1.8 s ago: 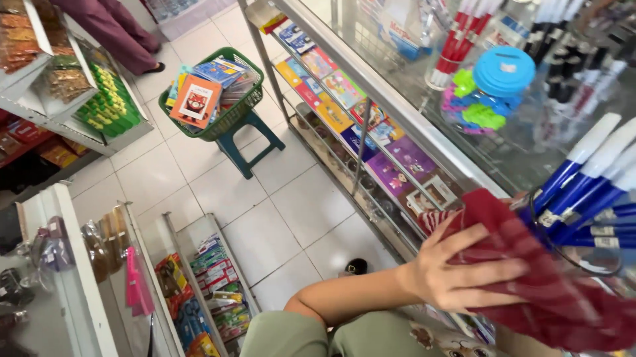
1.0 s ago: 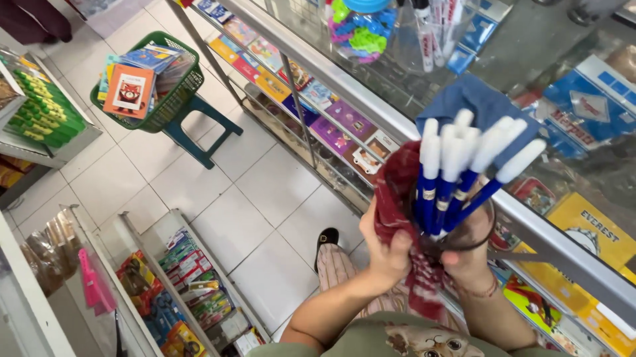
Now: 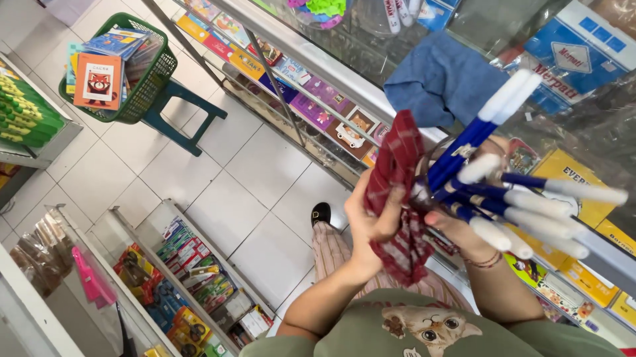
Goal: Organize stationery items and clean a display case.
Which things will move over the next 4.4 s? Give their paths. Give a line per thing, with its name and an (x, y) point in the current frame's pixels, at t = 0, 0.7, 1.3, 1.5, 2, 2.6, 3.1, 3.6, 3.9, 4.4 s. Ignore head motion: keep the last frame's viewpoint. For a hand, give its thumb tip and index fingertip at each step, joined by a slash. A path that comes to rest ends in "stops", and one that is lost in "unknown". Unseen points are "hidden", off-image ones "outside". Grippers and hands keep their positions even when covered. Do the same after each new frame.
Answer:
red checked cloth: (399, 198) (454, 236) (435, 200) (436, 160) (490, 100) (481, 102) stops
glass of blue markers: (459, 180) (491, 188) (541, 193) (605, 154) outside outside outside outside outside outside
left hand: (399, 189)/(393, 165) (462, 273)/(438, 226) (456, 181)/(462, 167) (475, 150)/(464, 105) (546, 101)/(573, 48) outside unknown
right hand: (425, 221)/(437, 172) (501, 168)/(460, 147) (535, 190)/(519, 151) (537, 187)/(606, 137) (632, 129)/outside outside outside outside (615, 34)/outside (589, 67)/outside

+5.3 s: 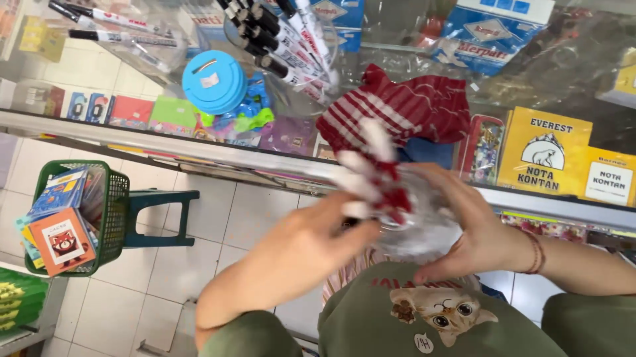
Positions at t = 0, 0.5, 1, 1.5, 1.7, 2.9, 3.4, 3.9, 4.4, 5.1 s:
red checked cloth: (397, 114) (408, 110) (404, 82) (400, 55) (400, 55) (400, 55) (400, 55) hidden hidden hidden
blue cloth: (429, 154) (429, 154) (429, 154) (442, 120) (550, 187) (541, 225) (412, 259) outside outside outside
glass of red markers: (407, 213) (548, 196) (600, 207) (592, 212) (582, 215) (564, 210) (497, 217) (295, 246) (178, 283) (30, 240)
left hand: (345, 246)/(365, 229) (414, 138)/(411, 98) unknown
right hand: (420, 272)/(415, 168) (517, 229)/(542, 161) (566, 235)/(590, 172) (570, 244)/(582, 180) (579, 248)/(584, 168) (622, 264)/(545, 171) (572, 267)/(479, 174) (260, 287)/(253, 244) (139, 337)/(115, 296) outside/(4, 252)

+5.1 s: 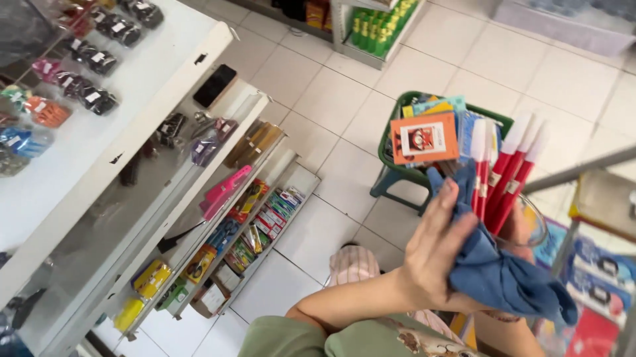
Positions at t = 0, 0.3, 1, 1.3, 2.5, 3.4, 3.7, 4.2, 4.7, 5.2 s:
blue cloth: (497, 268) (511, 186) (450, 80) (466, 59) (481, 85) (468, 41) (465, 75) (468, 37) (469, 56) (453, 75)
glass of red markers: (502, 218) (520, 156) (506, 82) (502, 83) (509, 73) (494, 34) (499, 56) (479, 75) (497, 57) (516, 54)
left hand: (499, 294)/(470, 219) (511, 228)/(519, 177) (435, 84)/(433, 65) (456, 63)/(471, 55) (472, 109)/(486, 84) (495, 56)/(466, 14) (470, 89)/(479, 73) (485, 63)/(466, 9) (486, 80)/(475, 52) (461, 79)/(462, 63)
right hand: (564, 347)/(510, 239) (574, 277)/(515, 204) (492, 102)/(513, 52) (469, 106)/(508, 58) (505, 68)/(504, 53) (506, 44)/(486, 22) (548, 56)/(492, 39) (525, 56)/(474, 66) (515, 66)/(484, 39) (532, 70)/(517, 39)

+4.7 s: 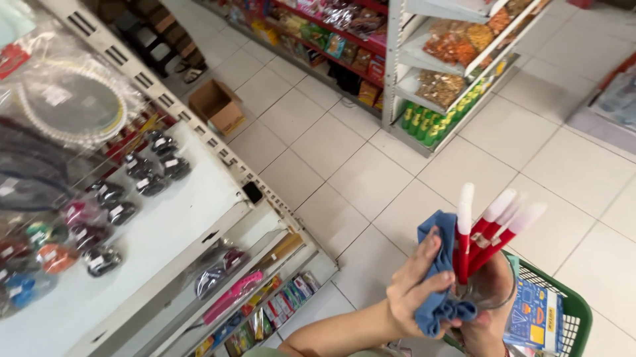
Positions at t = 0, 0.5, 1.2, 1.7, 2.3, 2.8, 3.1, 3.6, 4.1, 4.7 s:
blue cloth: (439, 273) (433, 266) (399, 266) outside outside outside outside outside stops
glass of red markers: (479, 276) (499, 287) (479, 314) outside outside outside outside hidden hidden hidden
left hand: (457, 312)/(447, 271) (440, 279)/(448, 251) (411, 284)/(413, 258) outside outside outside unknown
right hand: (490, 314)/(474, 235) (510, 332)/(508, 257) (443, 335)/(488, 283) outside/(507, 347) outside outside unknown

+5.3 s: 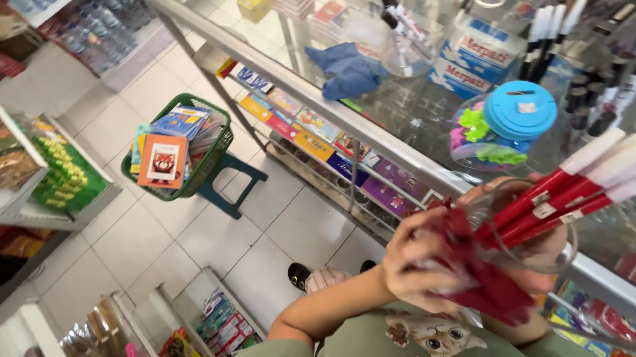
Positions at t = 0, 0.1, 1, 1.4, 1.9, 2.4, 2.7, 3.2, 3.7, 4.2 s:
red checked cloth: (472, 268) (440, 237) (285, 250) (170, 206) (91, 198) (84, 169) (137, 135) (240, 118) (335, 147) (380, 90)
glass of red markers: (517, 228) (506, 224) (283, 215) (163, 175) (108, 176) (127, 152) (183, 131) (257, 117) (399, 165) (489, 202)
left hand: (464, 306)/(460, 272) (444, 285)/(428, 243) (297, 277)/(248, 256) (180, 226)/(133, 214) (101, 196)/(47, 208) (82, 169)/(60, 169) (137, 139)/(106, 135) (224, 115)/(237, 107) (332, 138)/(346, 124) (385, 117)/(393, 85)
right hand: (552, 243)/(535, 180) (518, 226)/(522, 178) (299, 235)/(276, 193) (160, 191)/(156, 163) (103, 174)/(103, 170) (133, 138)/(127, 143) (167, 138)/(165, 132) (241, 142)/(254, 98) (368, 171)/(413, 146) (481, 203)/(512, 194)

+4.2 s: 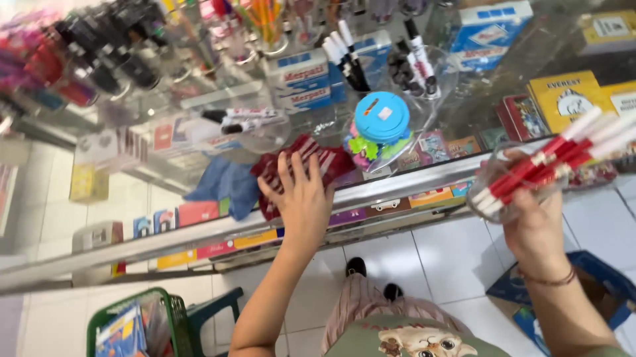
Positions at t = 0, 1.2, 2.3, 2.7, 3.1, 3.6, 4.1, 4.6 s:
blue cloth: (227, 185) (227, 185) (227, 185) (227, 185) (227, 185) (227, 185) (234, 198) (220, 236)
glass of red markers: (512, 181) outside hidden hidden hidden hidden hidden hidden
glass of black white-capped markers: (358, 81) (358, 81) (358, 81) (358, 81) (346, 76) (393, 168) (435, 217) (447, 197)
left hand: (331, 184)/(311, 155) (491, 137)/(499, 111) (345, 176)/(344, 167) (339, 104)/(344, 78) (330, 97)/(334, 85) (352, 217)/(370, 186) (271, 196)/(244, 180) (229, 247)/(207, 223)
right hand: (516, 193)/(514, 153) outside unknown

